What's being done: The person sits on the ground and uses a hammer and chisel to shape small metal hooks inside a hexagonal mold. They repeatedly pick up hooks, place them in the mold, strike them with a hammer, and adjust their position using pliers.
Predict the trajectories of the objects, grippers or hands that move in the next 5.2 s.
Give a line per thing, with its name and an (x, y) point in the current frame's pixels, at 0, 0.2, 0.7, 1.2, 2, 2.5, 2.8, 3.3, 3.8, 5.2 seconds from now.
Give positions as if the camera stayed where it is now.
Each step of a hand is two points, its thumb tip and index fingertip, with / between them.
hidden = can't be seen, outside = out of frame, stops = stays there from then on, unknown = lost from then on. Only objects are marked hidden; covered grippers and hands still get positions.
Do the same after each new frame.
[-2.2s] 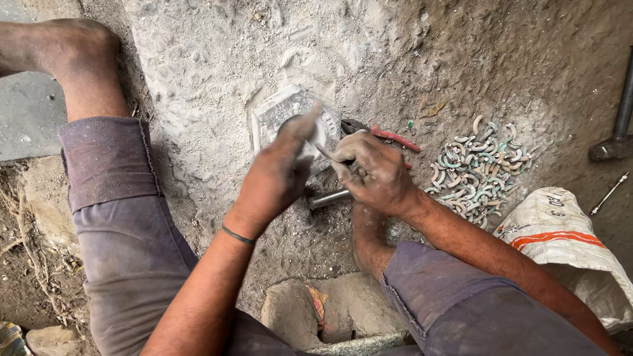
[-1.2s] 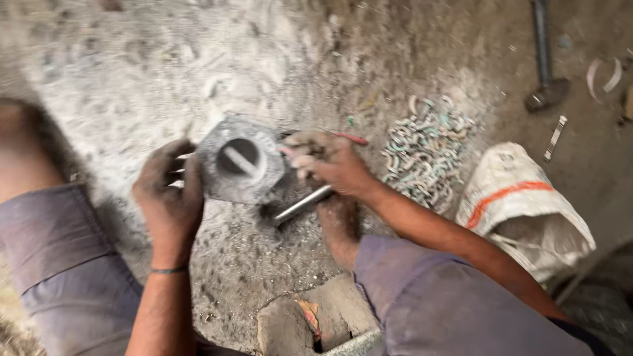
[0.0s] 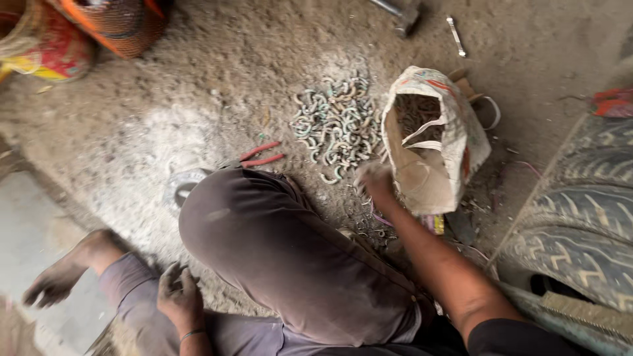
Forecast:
steel-handled hammer: (249, 219) (249, 219) (249, 219) (249, 219) (249, 219) (246, 222) (233, 235) (160, 219) (140, 217) (183, 234)
small curved metal hook: hidden hidden (361, 115) (310, 140) (181, 202) (189, 230) (190, 226) (188, 228) (180, 227) (207, 220)
left hand: (184, 269)/(178, 262) (195, 271)/(186, 262) (191, 301)/(178, 292) (199, 240)/(195, 235) (185, 193)/(190, 192) (190, 231)/(190, 232) (188, 227)/(190, 228) (187, 231)/(186, 230) (181, 232)/(181, 232) (206, 227)/(202, 222)
right hand: (367, 166)/(362, 175) (340, 211)/(343, 209) (359, 115)/(364, 116) (349, 101)/(352, 96) (181, 216)/(160, 214) (248, 230)/(241, 223) (234, 244)/(242, 232) (159, 229)/(181, 228) (147, 227)/(167, 225) (190, 238)/(209, 235)

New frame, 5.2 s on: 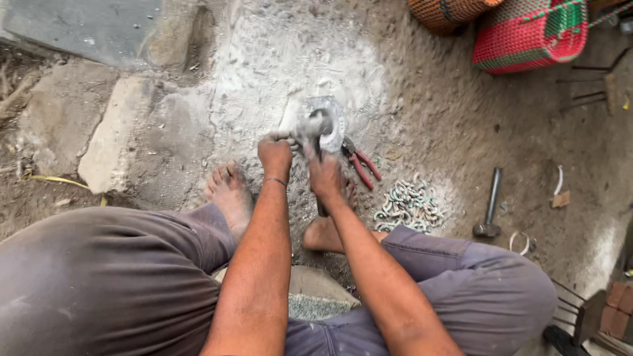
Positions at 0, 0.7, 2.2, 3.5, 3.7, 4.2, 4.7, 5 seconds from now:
steel-handled hammer: (315, 143) (305, 186) (298, 191) stops
small metal wire fragment: hidden hidden hidden hidden hidden hidden (338, 133) (326, 126)
left hand: (284, 141)/(289, 134) (285, 136)/(287, 133) (266, 115)/(270, 120) (270, 132)/(270, 134) (270, 132)/(269, 133) (270, 132)/(271, 133) (283, 127)/(286, 128) (319, 121)/(319, 122)
right hand: (306, 149)/(309, 165) (303, 187)/(301, 201) (331, 145)/(329, 144) (343, 137)/(343, 140) (342, 139)/(343, 141) (345, 140)/(346, 138) (333, 133)/(331, 138) (326, 131)/(325, 136)

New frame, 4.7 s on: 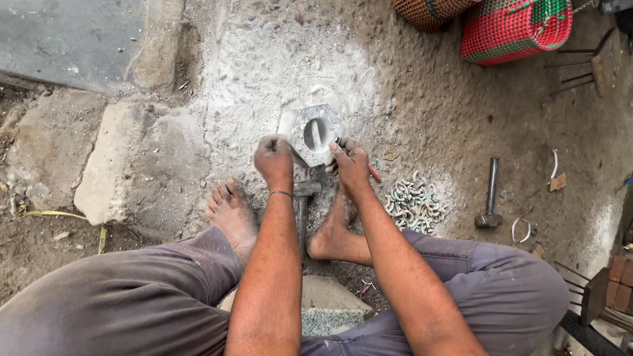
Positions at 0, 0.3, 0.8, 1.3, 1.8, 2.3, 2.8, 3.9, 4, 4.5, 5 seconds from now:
small metal wire fragment: (338, 142) (326, 136) (328, 138) (328, 140) (332, 145) (334, 139) (332, 136) (352, 108) (348, 121) hidden hidden
left hand: (282, 139)/(285, 140) (319, 132)/(318, 132) (323, 136)/(322, 138) (325, 142)/(323, 144) (329, 145)/(333, 141) (329, 142)/(331, 137) (330, 137)/(330, 136) (327, 177)/(327, 177) (330, 160)/(330, 159) (186, 73)/(171, 52) (167, 78)/(171, 80)
right hand: (333, 143)/(331, 147) (326, 142)/(326, 146) (329, 145)/(334, 135) (331, 145)/(332, 145) (341, 142)/(335, 150) (337, 144)/(333, 150) (335, 138)/(339, 145) (352, 114)/(351, 112) (348, 122)/(348, 118) (246, 188)/(251, 190) (251, 200)/(252, 187)

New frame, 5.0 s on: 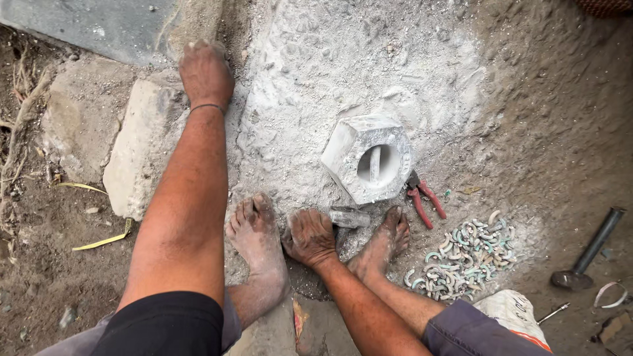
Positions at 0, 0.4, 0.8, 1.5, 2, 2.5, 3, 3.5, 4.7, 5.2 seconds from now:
steel-handled hammer: (344, 223) (344, 223) (344, 223) (344, 223) (344, 223) (344, 223) (344, 223) (344, 223) (453, 245) (417, 226)
small curved metal hook: hidden hidden hidden (235, 112) (340, 192) (241, 225) (289, 214) (331, 204) (359, 191) (359, 190)
left hand: (214, 61)/(218, 62) (215, 57)/(217, 62) (226, 68)/(233, 71) (246, 109)/(240, 110) (346, 193)/(341, 187) (238, 229)/(232, 210) (224, 227)/(214, 205) (331, 208)/(327, 199) (356, 186)/(353, 185) (352, 186)/(350, 189)
right hand: (292, 232)/(295, 218) (291, 230)/(294, 219) (293, 224)/(294, 215) (300, 198)/(300, 198) (411, 186)/(398, 194) (522, 270)/(513, 268) (401, 285)/(398, 278) (421, 268)/(424, 261) (451, 288)/(455, 287) (418, 263)/(408, 267)

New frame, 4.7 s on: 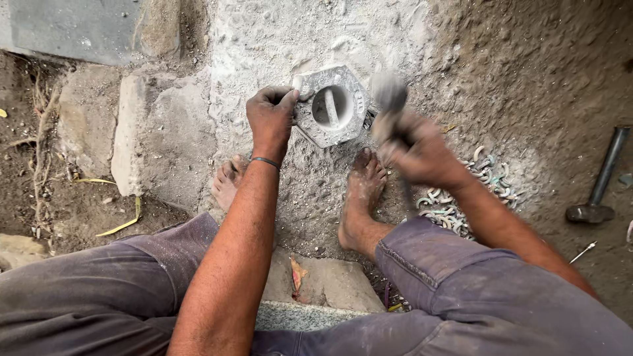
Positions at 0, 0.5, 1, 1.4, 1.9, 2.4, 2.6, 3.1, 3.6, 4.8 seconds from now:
steel-handled hammer: (395, 124) (362, 117) (362, 117) (338, 108) (353, 118) (363, 122) (362, 122) (358, 122) (359, 122) (363, 133)
small curved metal hook: (303, 96) (303, 97) (306, 94) (304, 95) (290, 84) (310, 128) (304, 104) (303, 104) (314, 87) (311, 78)
left hand: (297, 90)/(296, 91) (294, 92)/(296, 97) (294, 92)/(295, 100) (295, 90)/(296, 98) (280, 83)/(281, 90) (310, 121)/(305, 126) (299, 104)/(294, 113) (301, 94)/(298, 92) (322, 102)/(303, 77) (309, 83)/(307, 86)
right hand: (383, 152)/(383, 148) (355, 142)/(342, 144) (353, 131)/(342, 138) (349, 135)/(342, 139) (357, 141)/(348, 148) (364, 149)/(352, 151) (363, 150)/(351, 151) (361, 150)/(349, 151) (360, 150)/(348, 152) (365, 158)/(353, 163)

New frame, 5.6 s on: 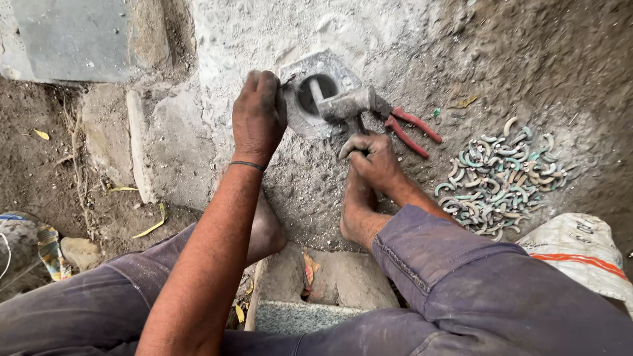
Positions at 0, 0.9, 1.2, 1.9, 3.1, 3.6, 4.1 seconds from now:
steel-handled hammer: (355, 123) (307, 108) (308, 106) (359, 125) (465, 174) stops
small curved metal hook: (287, 81) (276, 83) (277, 81) (286, 74) (345, 146) hidden hidden
left hand: (277, 88)/(274, 88) (268, 82)/(268, 77) (270, 82)/(271, 81) (275, 78)/(270, 77) (341, 156)/(339, 141) (319, 173)/(316, 161) (310, 183)/(307, 172)
right hand: (355, 154)/(343, 156) (331, 125)/(324, 133) (327, 124)/(325, 126) (362, 153)/(351, 156) (343, 156)/(342, 144) (552, 296)/(552, 285) (450, 181)/(458, 180)

